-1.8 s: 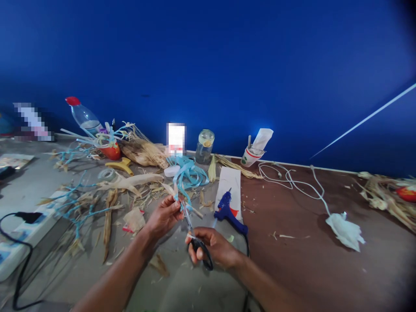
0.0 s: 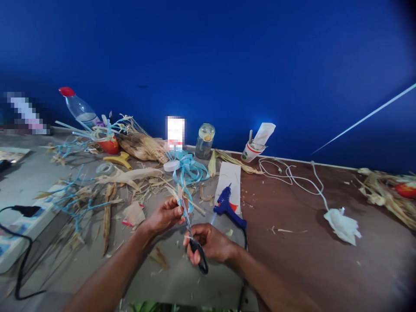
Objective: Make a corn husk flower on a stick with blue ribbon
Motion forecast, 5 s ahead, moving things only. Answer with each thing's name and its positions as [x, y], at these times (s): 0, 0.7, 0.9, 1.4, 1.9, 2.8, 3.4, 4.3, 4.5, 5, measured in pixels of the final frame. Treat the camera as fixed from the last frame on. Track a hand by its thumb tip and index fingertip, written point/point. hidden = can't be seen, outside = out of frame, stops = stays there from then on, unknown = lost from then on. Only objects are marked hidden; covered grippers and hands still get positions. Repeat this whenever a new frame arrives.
right hand: [194, 261]/[186, 245] [194, 264]/[187, 248] [193, 256]/[187, 246] [203, 262]/[186, 242] [199, 266]/[186, 247] [196, 263]/[187, 249] [198, 265]/[182, 239] [187, 255]/[178, 235] [187, 255]/[179, 238] [195, 261]/[179, 240]

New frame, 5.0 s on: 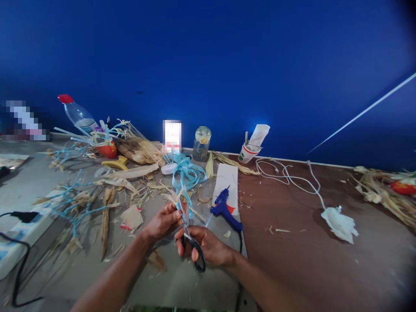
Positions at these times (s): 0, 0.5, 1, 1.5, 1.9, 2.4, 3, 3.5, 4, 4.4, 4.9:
black-handled scissors: [190, 243] [188, 246] [189, 239] [188, 241] [188, 240] [189, 242] [190, 232] [191, 230] [197, 224] [203, 212] [197, 213]
corn husk flower on blue-wrapped stick: [179, 204] [179, 204] [178, 204] [178, 203] [179, 201] [179, 201] [183, 196] [181, 195] [179, 196] [178, 195] [175, 196]
left hand: [182, 214]/[181, 221] [180, 217]/[181, 223] [180, 211]/[181, 215] [180, 211]/[181, 215] [181, 210]/[182, 216] [181, 211]/[181, 217] [186, 203]/[189, 199] [183, 201]/[183, 199] [181, 201]/[182, 201] [177, 197]/[177, 195] [175, 197]/[174, 196]
right hand: [191, 263]/[176, 242] [183, 267]/[176, 247] [182, 256]/[179, 238] [182, 256]/[177, 239] [183, 256]/[177, 239] [182, 253]/[178, 240] [180, 245]/[182, 231] [183, 238]/[183, 227] [195, 227]/[187, 223] [207, 212]/[194, 204] [200, 215]/[200, 212]

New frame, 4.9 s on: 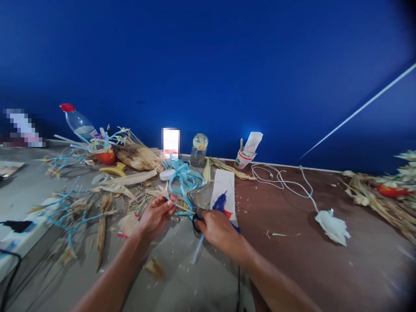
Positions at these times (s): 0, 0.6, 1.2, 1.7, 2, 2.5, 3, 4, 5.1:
black-handled scissors: [196, 218] [185, 219] stops
corn husk flower on blue-wrapped stick: [174, 201] [173, 201] [175, 201] [176, 200] [176, 200] [177, 201] [178, 203] [178, 205] [179, 208]
left hand: [174, 201]/[173, 201] [174, 202]/[174, 199] [174, 204]/[177, 201] [176, 201]/[175, 199] [176, 203]/[175, 203] [179, 201]/[179, 200] [181, 206]/[182, 206] [182, 207]/[182, 208] [179, 204]/[180, 204]
right hand: [198, 220]/[198, 217] [179, 208]/[178, 206] [181, 206]/[183, 206] [180, 206]/[181, 206] [182, 200]/[181, 206] [182, 199]/[182, 207] [183, 200]/[185, 207] [184, 206]/[185, 208] [226, 221]/[226, 207]

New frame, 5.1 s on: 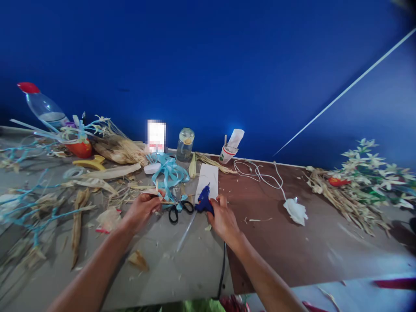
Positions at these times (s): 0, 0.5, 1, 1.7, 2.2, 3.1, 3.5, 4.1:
blue hot glue gun: [205, 202] [222, 187] [189, 200] [185, 205] [186, 202] stops
corn husk flower on blue-wrapped stick: [164, 201] [161, 197] [156, 196] stops
left hand: [164, 197]/[165, 197] [162, 196]/[163, 195] [158, 194]/[159, 193] [158, 193]/[158, 192] stops
right hand: [210, 212]/[210, 200] [217, 203]/[215, 201] [188, 214]/[184, 211] [186, 216]/[186, 219] [186, 215]/[184, 216] [188, 214]/[187, 224] [188, 212]/[192, 227] [188, 213]/[192, 228]

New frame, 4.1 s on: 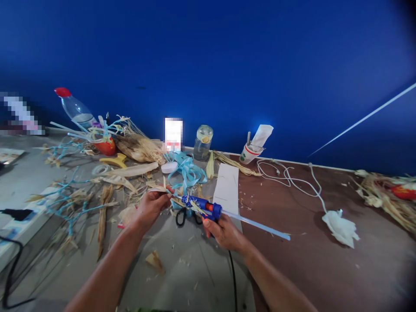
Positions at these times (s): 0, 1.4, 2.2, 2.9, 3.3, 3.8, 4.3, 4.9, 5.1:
right hand: [205, 220]/[210, 236] [206, 218]/[207, 231] [204, 220]/[200, 225] [207, 220]/[207, 232] stops

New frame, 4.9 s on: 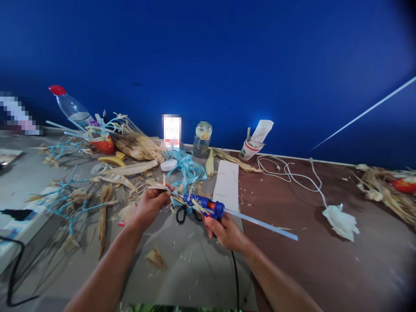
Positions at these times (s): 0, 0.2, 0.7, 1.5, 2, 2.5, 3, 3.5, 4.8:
blue hot glue gun: [207, 206] [204, 205] [210, 203] [218, 204] stops
corn husk flower on blue-wrapped stick: [171, 192] [170, 192] [170, 192] [173, 195] [174, 197] [177, 196] [180, 196] stops
right hand: [205, 218]/[205, 229] [205, 217]/[205, 230] [209, 215]/[206, 222] [218, 207]/[218, 196] [184, 204]/[184, 205] [187, 204]/[185, 207] [185, 204]/[188, 206] [185, 205]/[189, 208] [183, 202]/[183, 207]

